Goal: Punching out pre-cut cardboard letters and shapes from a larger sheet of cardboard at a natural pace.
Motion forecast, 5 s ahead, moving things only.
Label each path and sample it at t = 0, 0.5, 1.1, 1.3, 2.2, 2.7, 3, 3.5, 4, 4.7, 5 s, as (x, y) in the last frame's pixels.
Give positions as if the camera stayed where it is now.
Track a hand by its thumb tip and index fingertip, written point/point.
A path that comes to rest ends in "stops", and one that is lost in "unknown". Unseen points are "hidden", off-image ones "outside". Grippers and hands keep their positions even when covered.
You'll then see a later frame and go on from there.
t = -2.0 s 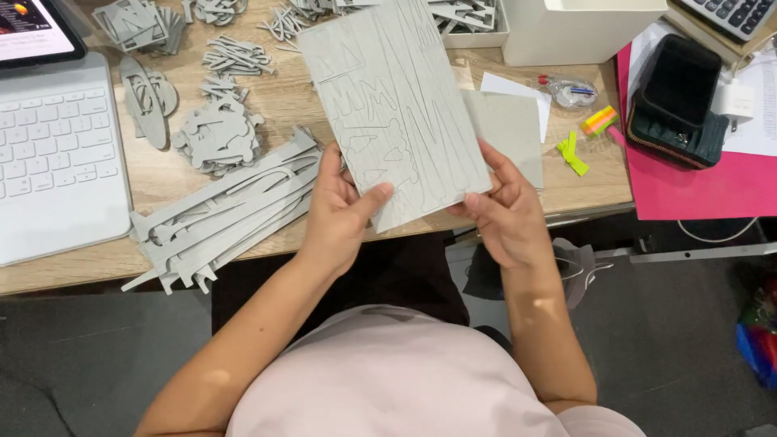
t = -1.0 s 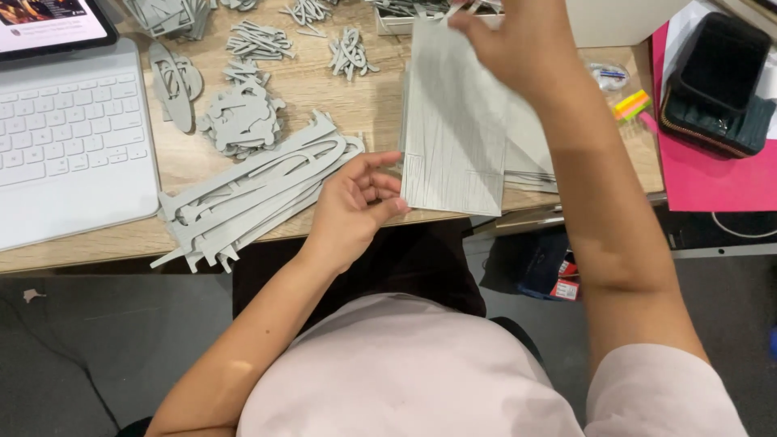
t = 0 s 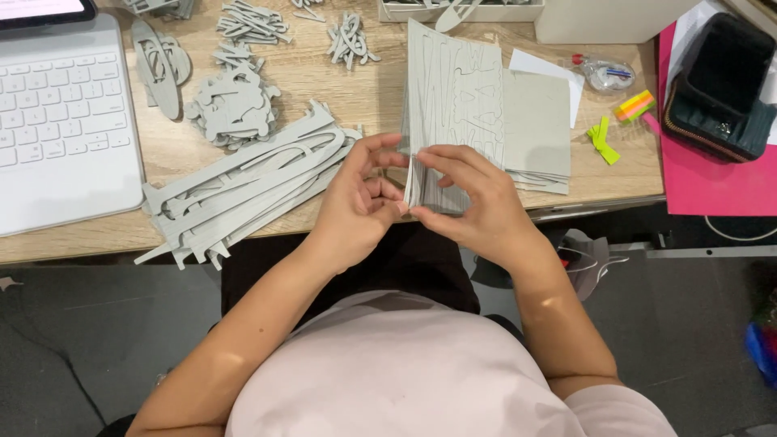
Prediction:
small narrow grey cardboard letter: (415, 182) (426, 179) (430, 186) (440, 184) (479, 211) outside outside outside outside outside outside
left hand: (401, 207)/(397, 140) (406, 207)/(413, 143) (411, 204)/(426, 160) (417, 200)/(438, 163) (436, 195)/(452, 184) (441, 54)/(426, 9) outside outside outside outside outside
right hand: (412, 208)/(416, 157) (418, 200)/(421, 161) (438, 174)/(438, 165) (451, 167)/(452, 161) (478, 185)/(477, 179) outside outside outside outside outside outside

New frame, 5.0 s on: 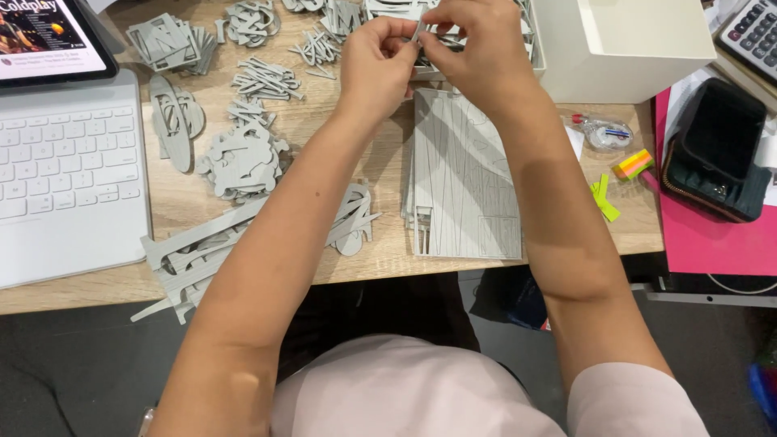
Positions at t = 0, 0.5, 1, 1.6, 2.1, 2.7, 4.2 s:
small narrow grey cardboard letter: (419, 32) (417, 38) (428, 37) (435, 32) (422, 26) (425, 32) outside
left hand: (416, 41)/(425, 33) (410, 45)/(424, 41) (417, 46)/(428, 39) (431, 35)/(428, 46) (418, 27)/(422, 36) (413, 25)/(426, 51) outside/(395, 13)
right hand: (424, 31)/(421, 22) (429, 37)/(424, 43) (441, 24)/(430, 23) (439, 36)/(453, 10) (429, 26)/(425, 25) (441, 25)/(438, 32) outside

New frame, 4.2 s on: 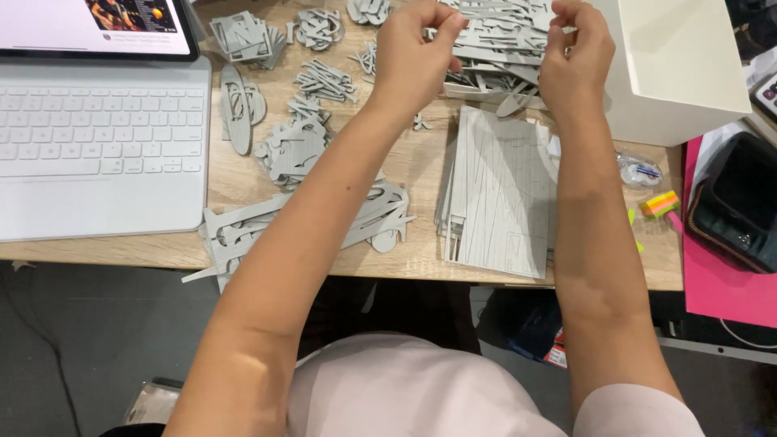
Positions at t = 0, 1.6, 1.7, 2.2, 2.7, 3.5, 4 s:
large grey pre-cut cardboard sheet: (500, 192) (500, 192) (500, 192) (496, 191) (500, 190) (478, 181) (501, 198)
square grey cardboard W cutout: (523, 254) (523, 254) (523, 254) (525, 254) (526, 254) (492, 251) (514, 269)
left hand: (460, 18)/(463, 35) (442, 205)/(439, 153) (449, 258)/(455, 196) (463, 256)/(451, 245) (462, 247)/(445, 219) (482, 259)/(479, 231) (469, 248)/(486, 250)
right hand: (560, 26)/(551, 11) (658, 84)/(657, 73) (620, 140)/(610, 128) (474, 284)/(481, 254) (517, 280)/(556, 254) (487, 267)/(509, 229) (497, 260)/(497, 260)

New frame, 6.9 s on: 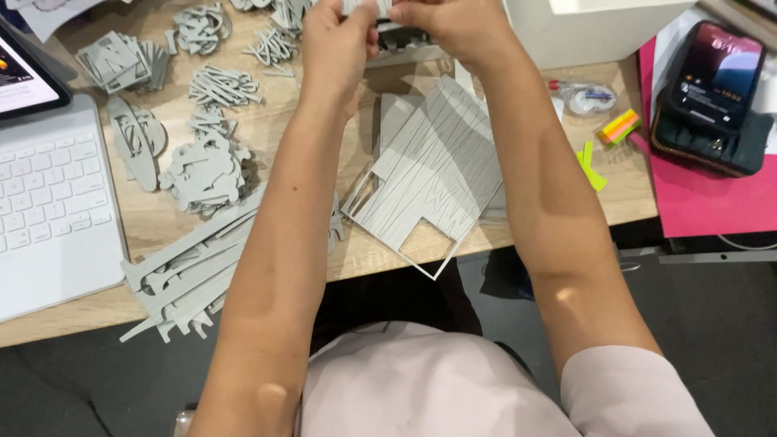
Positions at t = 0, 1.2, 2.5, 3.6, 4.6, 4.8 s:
square grey cardboard W cutout: (374, 7) outside (320, 10) (314, 26) (332, 30) (330, 28)
left hand: (373, 8)/(371, 12) outside (317, 26)/(320, 30) (328, 17)/(328, 32) (336, 33)/(336, 26) (339, 31)/(337, 27)
right hand: (390, 14)/(402, 1) outside (347, 11)/outside (347, 26)/(350, 32) outside outside

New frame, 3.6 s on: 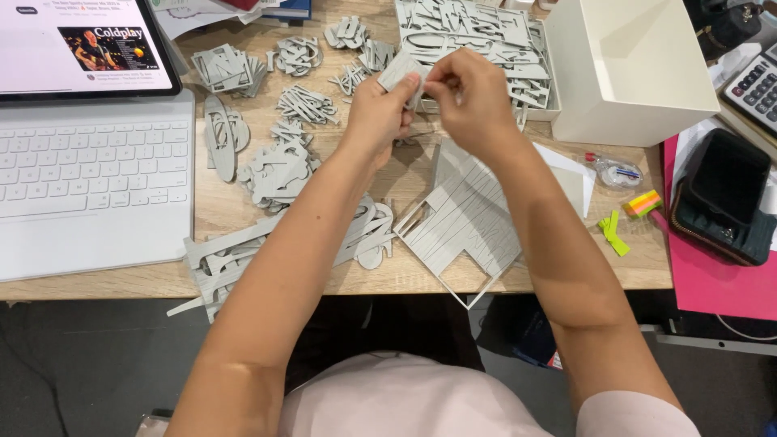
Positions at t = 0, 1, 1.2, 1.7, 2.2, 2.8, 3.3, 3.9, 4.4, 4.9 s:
square grey cardboard W cutout: (403, 78) (419, 84) (418, 82) (423, 80) (442, 99) (429, 100) (422, 94) (424, 93) (427, 81) (323, 70)
left hand: (417, 73)/(413, 85) (422, 87)/(421, 81) (425, 86)/(422, 82) (425, 88)/(428, 91) (443, 112)/(441, 115) (431, 100)/(432, 89) (429, 91)/(434, 88) (410, 74)/(425, 79) (411, 63)/(413, 56) (419, 79)/(417, 68)
right hand: (430, 83)/(433, 88) (501, 47)/(504, 51) (451, 65)/(438, 58) (436, 80)/(436, 82) (458, 108)/(463, 114) (458, 73)/(454, 67) (426, 92)/(433, 80) (443, 85)/(452, 83) (509, 34)/(512, 33) unknown

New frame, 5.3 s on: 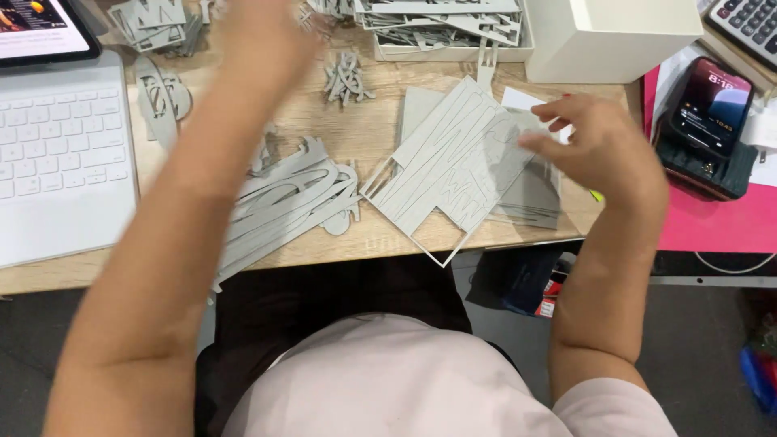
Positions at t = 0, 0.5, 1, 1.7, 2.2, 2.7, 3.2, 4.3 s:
large grey pre-cut cardboard sheet: (452, 170) (455, 175) (454, 183) (455, 183) (452, 188) (452, 193) (458, 185) (459, 188)
long thin grey cardboard letter: hidden hidden (451, 162) (452, 160) (451, 160) (452, 164) (457, 156) (451, 134)
left hand: (389, 65)/(387, 44) (487, 135)/(470, 57) (481, 101)/(465, 108) (477, 91)/(436, 104) (467, 88)/(454, 103) (472, 89)/(451, 107) (470, 87)/(480, 99) (452, 82)/(466, 96)
right hand: (519, 140)/(537, 116) (487, 110)/(502, 103) (483, 87)/(483, 104) (480, 90)/(474, 100) (469, 92)/(467, 94) (473, 95)/(471, 106) (478, 89)/(477, 96) (481, 105)/(483, 102)

